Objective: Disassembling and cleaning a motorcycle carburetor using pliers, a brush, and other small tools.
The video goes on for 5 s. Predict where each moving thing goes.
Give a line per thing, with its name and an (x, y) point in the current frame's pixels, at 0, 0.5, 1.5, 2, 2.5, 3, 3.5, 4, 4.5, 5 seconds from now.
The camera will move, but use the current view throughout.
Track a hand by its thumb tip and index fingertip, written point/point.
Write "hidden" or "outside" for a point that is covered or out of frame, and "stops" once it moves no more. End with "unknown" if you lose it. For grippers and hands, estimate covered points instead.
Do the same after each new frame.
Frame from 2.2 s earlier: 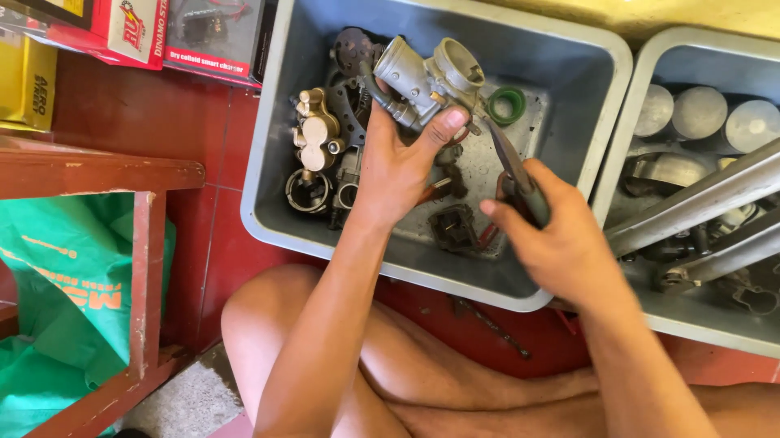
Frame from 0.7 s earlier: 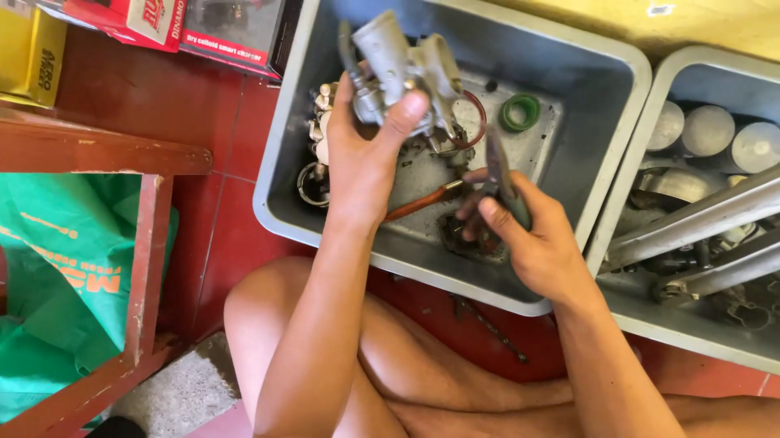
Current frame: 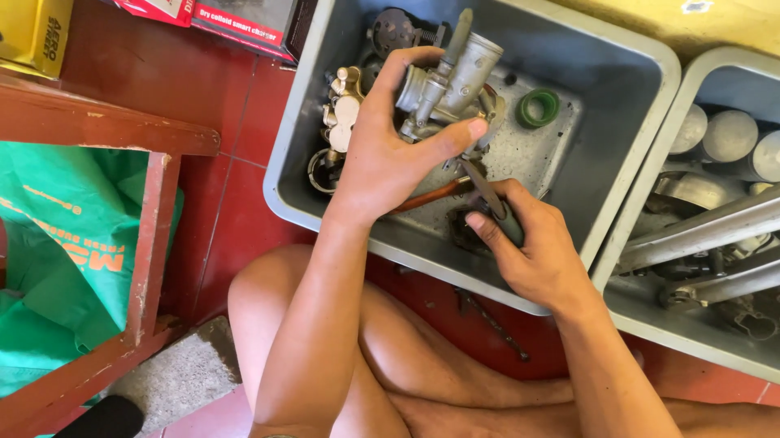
grey metal carburetor body: (448, 88) (467, 98) (488, 129) (494, 108) (485, 106) (473, 113) (457, 116) (463, 104) (463, 108) (454, 103)
dark-handled long-nose pliers: (494, 204) (492, 195) (550, 174) (562, 171) (555, 186) (542, 184) (527, 182) (573, 164) (533, 178) (563, 175)
left hand: (476, 134)/(446, 61) (491, 132)/(460, 61) (464, 87)/(477, 84) (520, 171)/(479, 52) (482, 160)/(467, 55) (468, 165)/(467, 49) (462, 154)/(453, 65) (456, 143)/(447, 58) (463, 147)/(454, 62) (453, 143)/(444, 61)
right hand: (472, 222)/(477, 207) (482, 209)/(496, 195) (539, 195)/(533, 181) (552, 195)/(540, 177) (523, 199)/(535, 187) (518, 202)/(525, 188) (514, 205)/(523, 181) (534, 184)/(549, 144) (515, 198)/(523, 166) (537, 186)/(553, 152)

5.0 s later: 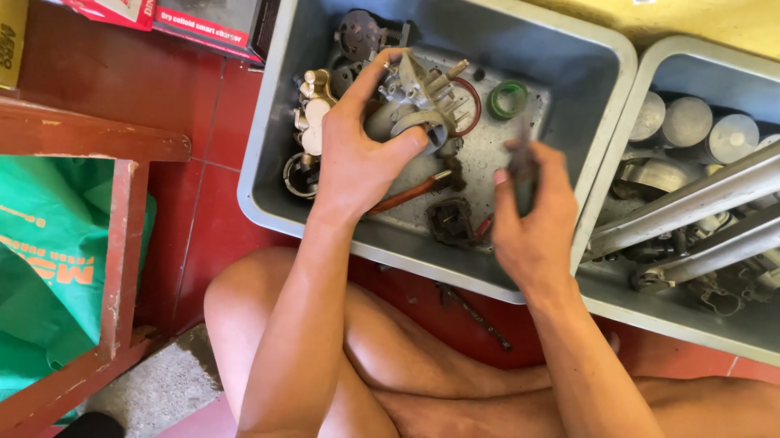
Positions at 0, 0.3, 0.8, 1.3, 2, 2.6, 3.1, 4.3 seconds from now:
grey metal carburetor body: (417, 100) (419, 101) (420, 100) (421, 103) (421, 100) (382, 75) (365, 122) (520, 318)
dark-handled long-nose pliers: (523, 165) (510, 175) (537, 161) (498, 170) (559, 159) (502, 156) (463, 203) (463, 203)
hammer: hidden hidden hidden hidden hidden hidden (463, 301) (623, 421)
left hand: (418, 139)/(405, 57) (418, 139)/(403, 56) (412, 136)/(403, 57) (414, 139)/(409, 61) (415, 136)/(407, 58) (363, 99)/(391, 62) (359, 127)/(345, 55) (545, 371)/(553, 266)
right hand: (502, 179)/(515, 144) (490, 183)/(497, 149) (506, 173)/(520, 142) (485, 186)/(494, 154) (528, 173)/(543, 139) (487, 190)/(523, 131) (495, 300)/(490, 289) outside

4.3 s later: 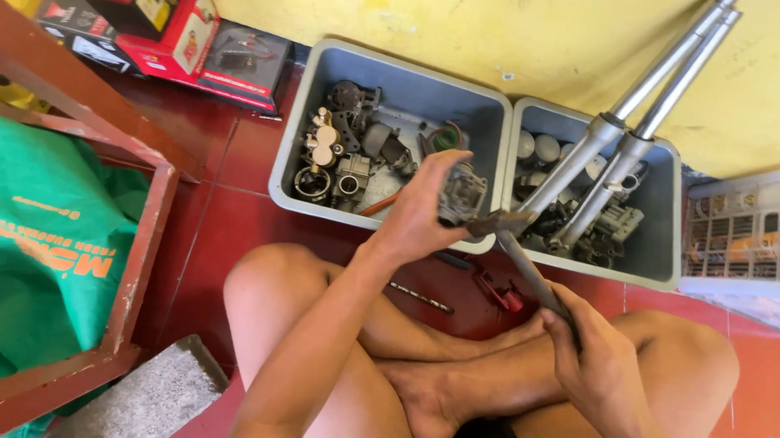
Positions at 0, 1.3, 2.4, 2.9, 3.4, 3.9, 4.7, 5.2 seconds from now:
hammer: (524, 262) (522, 258) (537, 268) (551, 277) (618, 257) (599, 246) (529, 249) (541, 234)
left hand: (479, 231)/(468, 155) (464, 233)/(462, 157) (473, 234)/(464, 161) (475, 242)/(464, 163) (467, 213)/(448, 167) (471, 233)/(456, 184) (469, 230)/(442, 184) (471, 235)/(460, 188)
right hand: (551, 325)/(554, 288) (542, 327)/(547, 287) (575, 335)/(574, 301) (575, 345)/(565, 298) (610, 337)/(583, 303) (601, 309)/(615, 279) (583, 303)/(570, 262) (581, 304)/(580, 266)

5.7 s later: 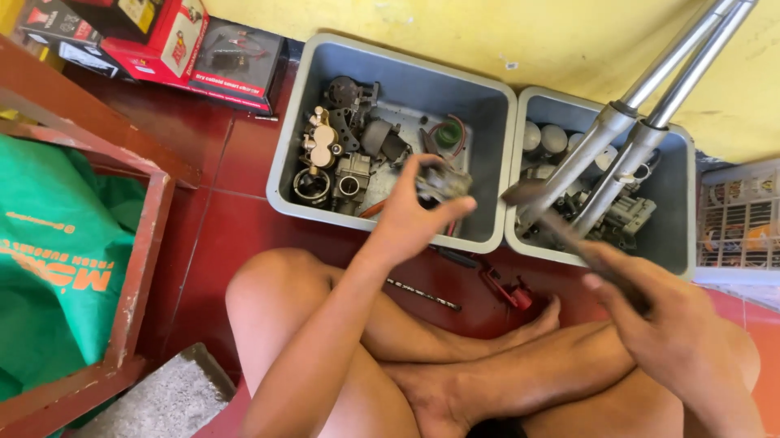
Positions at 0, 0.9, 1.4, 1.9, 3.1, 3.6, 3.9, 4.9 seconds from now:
grey metal carburetor body: (441, 185) (403, 164) (391, 142) (361, 109) (388, 99) (392, 99) (409, 119) (455, 189)
hammer: (558, 229) (454, 298) stops
orange-handled paintbrush: (375, 209) (375, 209) (375, 209) (387, 200) (465, 78) (458, 102) (518, 96) (512, 218)
left hand: (469, 208)/(442, 165) (388, 124)/(378, 133) (373, 116)/(375, 121) (328, 93)/(354, 86) (377, 103)/(389, 79) (390, 100)/(392, 82) (392, 113)/(401, 89) (486, 210)/(453, 138)
right hand: (596, 290)/(596, 250) (492, 290)/(495, 281) (453, 281)/(462, 280) (404, 188)/(403, 191) (456, 90)/(463, 75) (457, 117)/(449, 103) (523, 107)/(512, 98) (487, 223)/(492, 203)

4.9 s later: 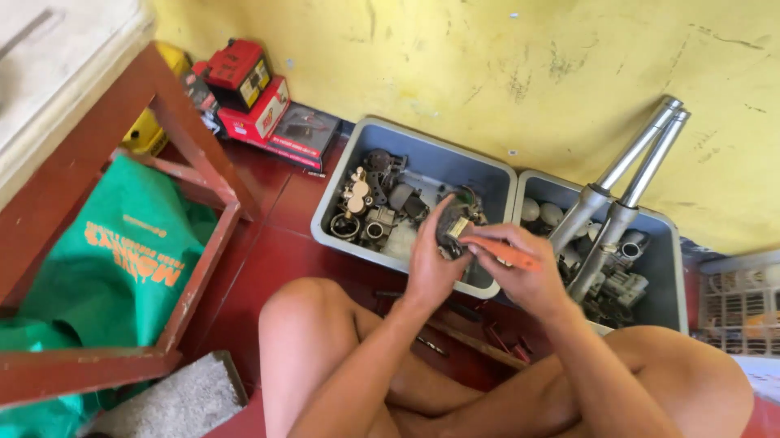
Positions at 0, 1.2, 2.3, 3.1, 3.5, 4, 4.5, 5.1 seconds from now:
grey metal carburetor body: (453, 229) (457, 243) (463, 249) (443, 245) (439, 249) (447, 243) (445, 249) (440, 246)
orange-handled paintbrush: (490, 246) (490, 279) (518, 236) (498, 251) (498, 259) (495, 251) (495, 249) (497, 259)
left hand: (478, 246)/(451, 191) (459, 264)/(441, 220) (478, 261)/(454, 227) (437, 235)/(428, 212) (431, 237)/(429, 224) (450, 233)/(440, 218) (437, 234)/(436, 223) (432, 231)/(431, 222)
right hand: (474, 252)/(477, 236) (485, 265)/(475, 263) (524, 242)/(509, 235) (503, 255)/(492, 238) (501, 265)/(486, 256) (497, 258)/(486, 244) (498, 256)/(490, 242) (500, 270)/(490, 250)

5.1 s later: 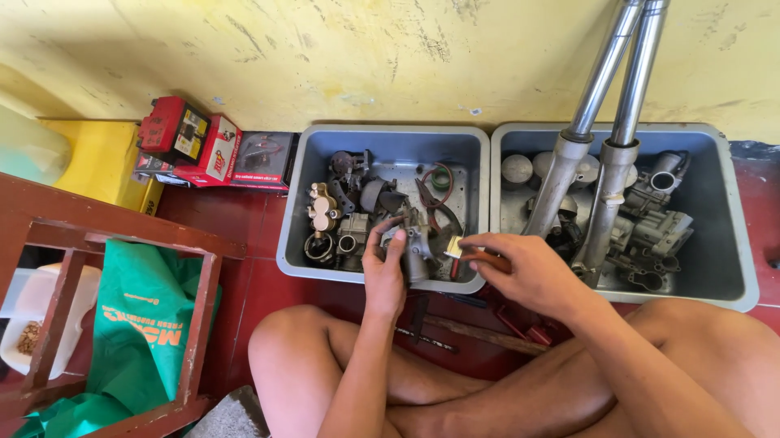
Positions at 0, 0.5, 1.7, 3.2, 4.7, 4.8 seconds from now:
grey metal carburetor body: (414, 247) (417, 252) (410, 232) (420, 231) (411, 251) (417, 257)
orange-handled paintbrush: (473, 254) (471, 255) (464, 246) (457, 236) (475, 267) (478, 264)
left hand: (399, 233)/(400, 220) (418, 240)/(411, 226) (401, 239)/(390, 216) (400, 238)/(391, 212) (391, 239)/(404, 249) (395, 245)/(407, 253)
right hand: (477, 268)/(464, 244) (480, 257)/(465, 251) (476, 256)/(457, 237) (463, 252)/(456, 233) (461, 266)/(462, 274) (468, 262)/(470, 273)

